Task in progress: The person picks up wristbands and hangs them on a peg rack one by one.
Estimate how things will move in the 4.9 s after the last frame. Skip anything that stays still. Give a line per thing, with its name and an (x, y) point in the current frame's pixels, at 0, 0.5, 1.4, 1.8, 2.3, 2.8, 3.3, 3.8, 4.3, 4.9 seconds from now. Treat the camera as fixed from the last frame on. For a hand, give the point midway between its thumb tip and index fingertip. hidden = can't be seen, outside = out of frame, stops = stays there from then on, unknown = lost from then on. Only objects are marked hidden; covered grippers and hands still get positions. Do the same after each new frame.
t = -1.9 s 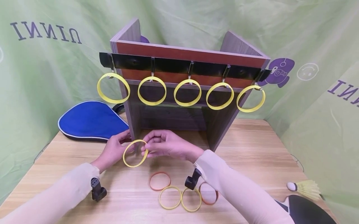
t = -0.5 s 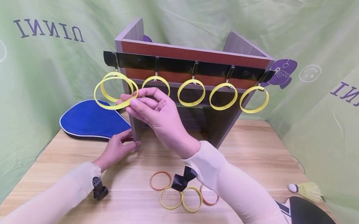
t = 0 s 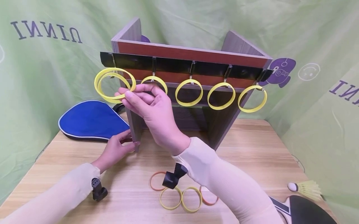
orange wristband: (159, 181) (159, 181) (159, 181) (159, 181) (159, 181) (161, 182) (164, 179) (164, 177) (160, 157) (155, 129)
right hand: (129, 92) (127, 100) (134, 118) (148, 151) (163, 172) (166, 177) (168, 172) (168, 172) (168, 155) (167, 129)

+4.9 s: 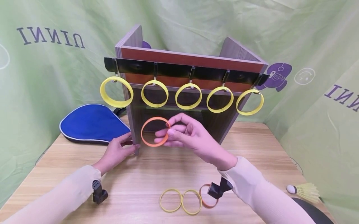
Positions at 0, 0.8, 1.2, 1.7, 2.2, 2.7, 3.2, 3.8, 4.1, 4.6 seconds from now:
orange wristband: (156, 131) (155, 94) stops
yellow wristband: (171, 200) (171, 200) (171, 200) (171, 200) (171, 200) (171, 200) (171, 200) (170, 196) (167, 189) (166, 183)
right hand: (167, 131) (167, 102) (165, 100) (164, 105) (165, 113) (165, 161) (174, 188) (174, 186) (172, 183) (173, 180)

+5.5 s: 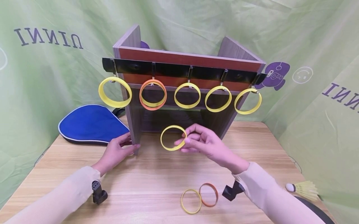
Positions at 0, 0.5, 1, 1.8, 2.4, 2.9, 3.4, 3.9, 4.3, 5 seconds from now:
yellow wristband: (173, 138) (185, 110) (189, 93) (187, 97) stops
orange wristband: (208, 195) (208, 195) (208, 195) (208, 195) (208, 195) (208, 195) (208, 195) (210, 195) (211, 194) (208, 170)
right hand: (185, 141) (197, 117) (198, 103) (195, 110) (194, 130) (203, 169) (209, 186) (210, 186) (212, 188) (216, 169)

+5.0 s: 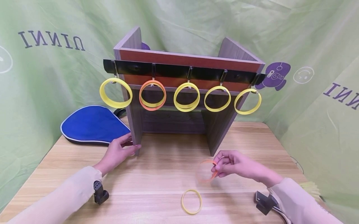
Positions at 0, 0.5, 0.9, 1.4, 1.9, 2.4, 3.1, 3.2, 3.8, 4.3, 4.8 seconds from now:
orange wristband: (208, 170) (209, 139) (218, 114) (223, 97) (219, 100) stops
right hand: (217, 169) (223, 142) (231, 119) (234, 105) (229, 108) (226, 113) (199, 165) (198, 171) (195, 194) stops

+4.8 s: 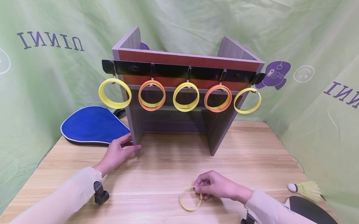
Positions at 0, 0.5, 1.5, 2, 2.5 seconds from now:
yellow wristband: (191, 198) (191, 182) (226, 130) (252, 100) (249, 100)
right hand: (196, 193) (202, 183) (237, 135) (262, 105) (258, 106)

